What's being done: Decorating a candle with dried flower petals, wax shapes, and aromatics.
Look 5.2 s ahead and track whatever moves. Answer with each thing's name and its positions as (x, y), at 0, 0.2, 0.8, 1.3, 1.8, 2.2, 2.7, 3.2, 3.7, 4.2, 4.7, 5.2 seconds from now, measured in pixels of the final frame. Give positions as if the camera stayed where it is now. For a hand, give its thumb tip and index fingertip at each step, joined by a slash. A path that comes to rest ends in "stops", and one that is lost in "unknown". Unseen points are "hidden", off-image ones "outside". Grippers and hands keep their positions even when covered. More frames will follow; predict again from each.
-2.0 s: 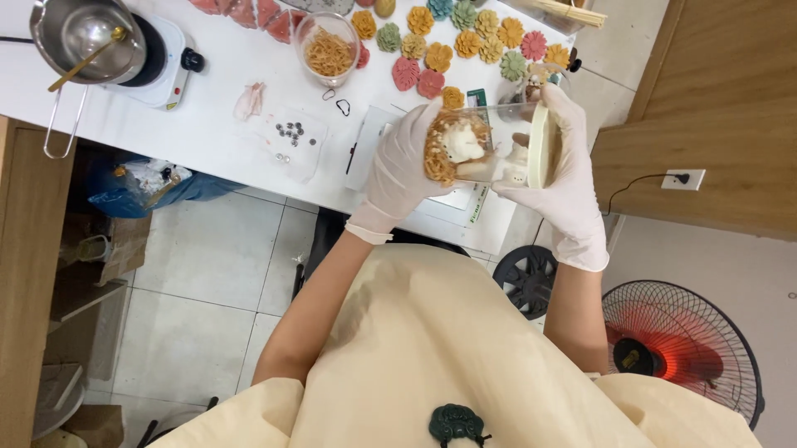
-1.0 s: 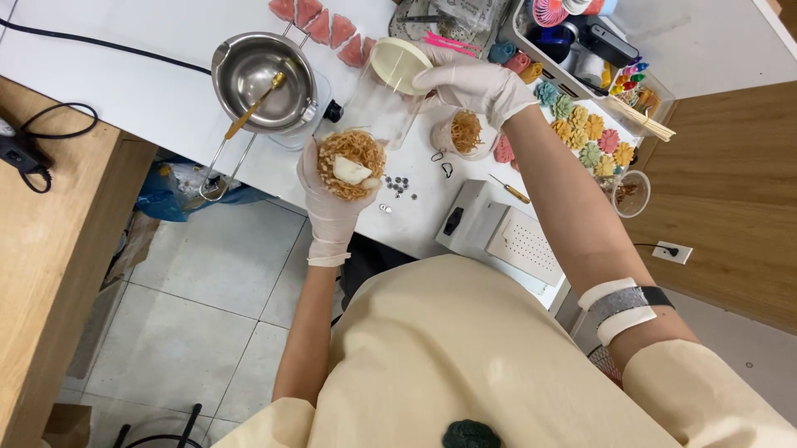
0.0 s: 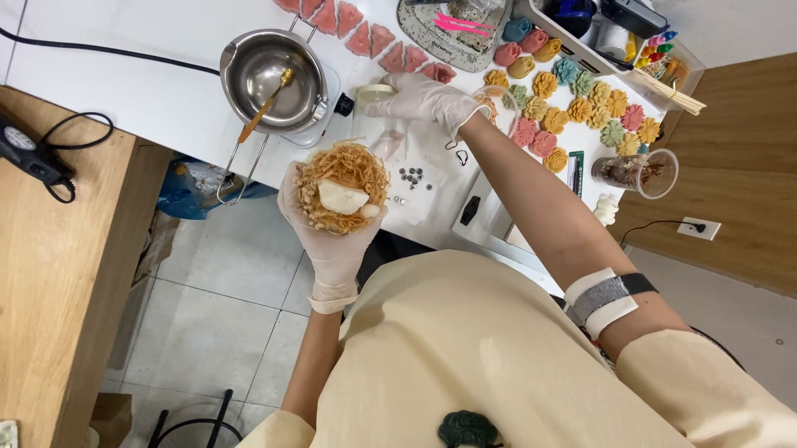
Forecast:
round cream lid base: (340, 190) (354, 172) (486, 151) (577, 209) (553, 231) (562, 233) (553, 231) (551, 230) (560, 222) (564, 215) (573, 222) (573, 227)
white bear-shaped candle: (341, 197) (357, 181) (518, 152) (665, 224) (616, 240) (604, 244) (618, 241) (649, 244) (752, 299) (615, 291) stops
bunch of orange shredded straw: (344, 168) (359, 150) (498, 130) (556, 208) (537, 230) (560, 218) (538, 235) (541, 229) (557, 216) (560, 209) (568, 216) (568, 221)
cream dried bunny tail grass: (370, 210) (383, 196) (512, 171) hidden hidden hidden hidden hidden hidden (581, 239) (591, 246) (591, 252)
left hand: (385, 206)/(296, 171) (400, 195)/(312, 150) (522, 187)/(475, 120) (601, 242)/(601, 176) (571, 258)/(578, 206) (584, 267)/(586, 203) (575, 262)/(578, 201) (570, 264)/(571, 199) (580, 264)/(578, 188) (584, 256)/(579, 182) (586, 261)/(583, 188) (576, 262)/(582, 193)
right hand: (369, 114)/(376, 93) (369, 106)/(382, 79) (601, 140)/(590, 121) (624, 229)/(650, 207) (588, 248)/(598, 224) (570, 251)/(574, 231) (588, 252)/(583, 237) (636, 246)/(622, 235) (734, 294)/(703, 273) (600, 286)/(595, 282) (595, 284)/(590, 276) (600, 284)/(607, 279)

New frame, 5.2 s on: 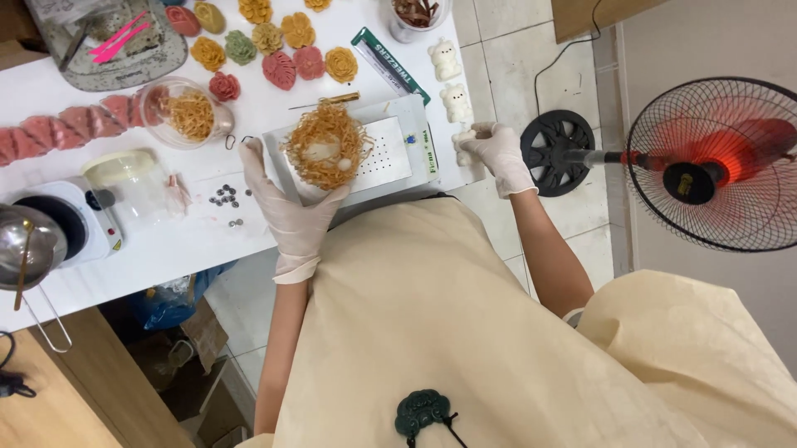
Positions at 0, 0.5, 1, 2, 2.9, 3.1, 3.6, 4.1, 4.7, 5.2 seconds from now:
round cream lid base: (325, 149) (325, 149) (325, 149) (322, 153) (222, 238) (194, 270) (193, 250) (188, 262) (180, 285) (207, 256)
white bear-shaped candle: (466, 147) (442, 157) stops
bunch of orange shredded straw: (326, 143) (326, 143) (326, 143) (323, 146) (224, 230) (195, 261) (194, 241) (188, 252) (183, 276) (209, 248)
dried baby's breath sprig: hidden hidden hidden hidden (197, 275) (160, 308) (152, 287) (146, 306) (142, 330) (166, 294)
cream dried bunny tail grass: (345, 164) (345, 164) (345, 165) (344, 166) (249, 246) (222, 278) (219, 259) (214, 270) (208, 290) (233, 264)
left hand: (346, 185)/(241, 148) (344, 199)/(250, 158) (349, 208)/(316, 159) (347, 201)/(249, 133) (263, 249)/(169, 240) (236, 276)/(144, 273) (238, 257)/(145, 257) (234, 269)/(136, 276) (225, 289)/(130, 305) (250, 267)/(159, 267)
right hand: (459, 145)/(473, 128) (466, 149)/(478, 130) (379, 155)/(292, 120) (379, 107)/(376, 100) (183, 124)/(177, 110) (180, 126)/(171, 113) (355, 152)/(348, 126) (248, 127)/(247, 121) (283, 211)/(268, 205) (343, 203)/(330, 192)

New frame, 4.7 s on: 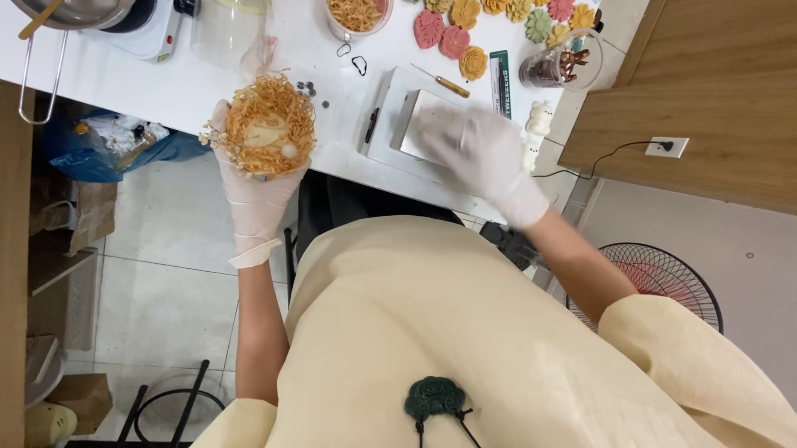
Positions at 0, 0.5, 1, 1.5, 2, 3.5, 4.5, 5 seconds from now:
round cream lid base: (267, 128) (314, 121) (318, 120) (319, 79) outside outside outside outside
bunch of orange shredded straw: (268, 123) (316, 116) (320, 114) (320, 71) outside outside outside outside
clear plastic cup of straw: (356, 12) (356, 12) (356, 12) (356, 12) (356, 12) (382, 0) stops
dried baby's breath sprig: (217, 137) (265, 124) (265, 124) (266, 81) hidden outside outside outside
cream dried bunny tail grass: (289, 151) (330, 145) (331, 142) (336, 99) hidden outside (359, 2) outside
left hand: (312, 160)/(227, 106) (347, 158)/(278, 96) (351, 155)/(279, 98) (360, 109)/(282, 54) (344, 33)/outside (355, 7)/outside (354, 13)/outside outside
right hand: (426, 132)/(424, 117) (432, 168)/(434, 152) (422, 164)/(426, 162) (423, 140)/(423, 132) outside (377, 25)/outside outside (386, 31)/(384, 26)

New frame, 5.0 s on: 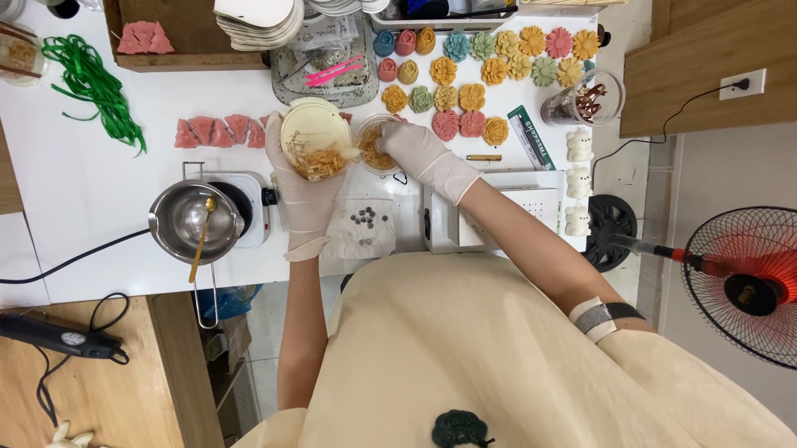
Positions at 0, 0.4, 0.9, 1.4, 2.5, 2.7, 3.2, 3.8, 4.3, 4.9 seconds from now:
round cream lid base: (315, 136) (310, 134) (273, 147) (234, 192) (226, 300) (228, 267) (285, 147) (332, 116) (335, 99) (322, 82)
bunch of orange shredded straw: (321, 162) (313, 162) (276, 179) (236, 235) (212, 339) (216, 306) (279, 182) (341, 145) (350, 114) (365, 98)
clear plastic cup of straw: (379, 142) (379, 142) (379, 142) (379, 142) (379, 142) (379, 142) (366, 124) (361, 120) (355, 116) (355, 116)
dried baby's breath sprig: (296, 146) (285, 140) (230, 160) (190, 214) (179, 349) (180, 308) (252, 160) (307, 132) (320, 128) (332, 123)
cream dried bunny tail grass: (350, 153) (340, 149) (300, 157) (264, 198) (255, 316) (251, 281) (314, 152) hidden hidden hidden
left hand: (359, 160)/(281, 113) (350, 158)/(268, 116) (323, 167)/(227, 132) (292, 210)/(191, 194) (282, 302)/(173, 302) (284, 274)/(183, 263) (332, 164)/(241, 136) (376, 151)/(281, 114) (295, 107)/(316, 95) (307, 106)/(300, 86)
right hand: (390, 146)/(386, 142) (396, 163)/(397, 159) (386, 148)/(382, 146) (385, 131)/(366, 119) (337, 153)/(341, 151) (347, 171)/(351, 167) (388, 139)/(395, 106) (371, 98)/(352, 85) (369, 71)/(352, 71) (347, 105)/(350, 93)

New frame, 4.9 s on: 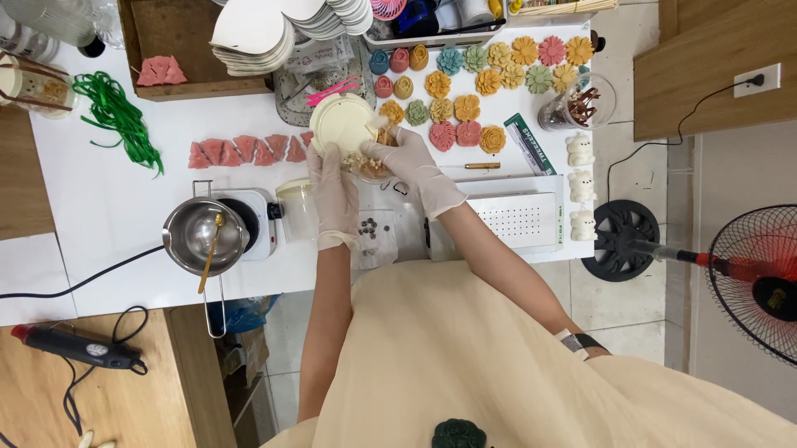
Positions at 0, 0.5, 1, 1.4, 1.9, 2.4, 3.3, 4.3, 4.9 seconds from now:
round cream lid base: (344, 126) (316, 129) (308, 135) (332, 136) (328, 138) (343, 139) (353, 174) (275, 183) (377, 129)
bunch of orange shredded straw: (384, 139) (393, 136) (376, 164) stops
dried baby's breath sprig: (354, 162) (321, 157) (312, 163) (345, 172) (342, 169) (350, 172) (364, 178) (277, 218) hidden
cream dried bunny tail grass: hidden hidden hidden hidden hidden hidden (394, 177) (323, 182) (363, 169)
left hand: (331, 148)/(324, 130) (301, 152)/(290, 133) (293, 156)/(284, 138) (320, 159)/(312, 142) (321, 160)/(310, 144) (337, 162)/(328, 145) (341, 164)/(340, 149) (260, 194)/(248, 172) (376, 162)/(391, 153)
right hand: (367, 144)/(369, 131) (380, 140)/(379, 122) (385, 156)/(373, 138) (361, 147)/(367, 140) (381, 152)/(391, 147) (371, 151)/(373, 142) (372, 152)/(375, 142) (415, 149)/(416, 160) (416, 136)/(398, 132)

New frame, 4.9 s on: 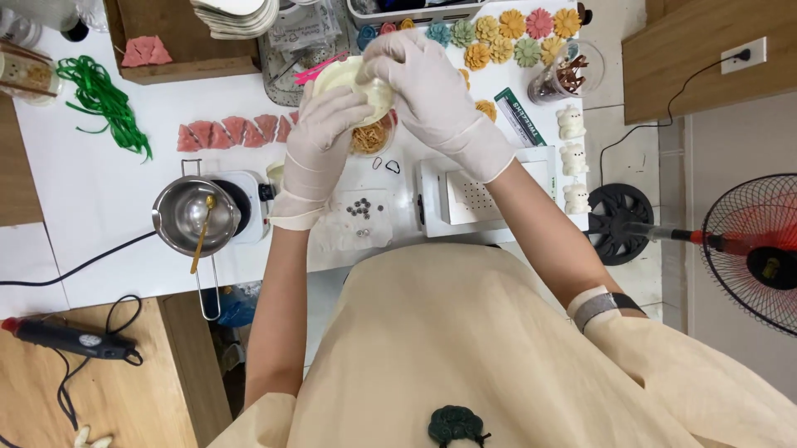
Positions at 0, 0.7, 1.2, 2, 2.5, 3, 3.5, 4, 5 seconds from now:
round cream lid base: (352, 90) (335, 108) (359, 126) (347, 128) (334, 130) (341, 128) (348, 122) (365, 111) (362, 111)
dried baby's breath sprig: hidden hidden (362, 143) (351, 147) (330, 149) (337, 147) (345, 143) (372, 111) (393, 121)
cream dried bunny tail grass: (342, 135) (387, 120) (417, 130) (456, 86) hidden hidden hidden hidden hidden
left hand: (354, 126)/(368, 115) (328, 129)/(323, 111) (342, 130)/(342, 119) (338, 136)/(337, 126) (315, 135)/(314, 123) (321, 134)/(320, 121) (327, 127)/(329, 118) (342, 119)/(342, 106) (369, 136)/(361, 120)
right hand: (392, 97)/(374, 92) (410, 46)/(394, 29) (396, 138)/(395, 122) (439, 111)/(440, 104) (596, 82)/(600, 77) (582, 78)/(596, 73) (565, 78)/(571, 71) (511, 82)/(509, 65) (383, 141)/(384, 138)

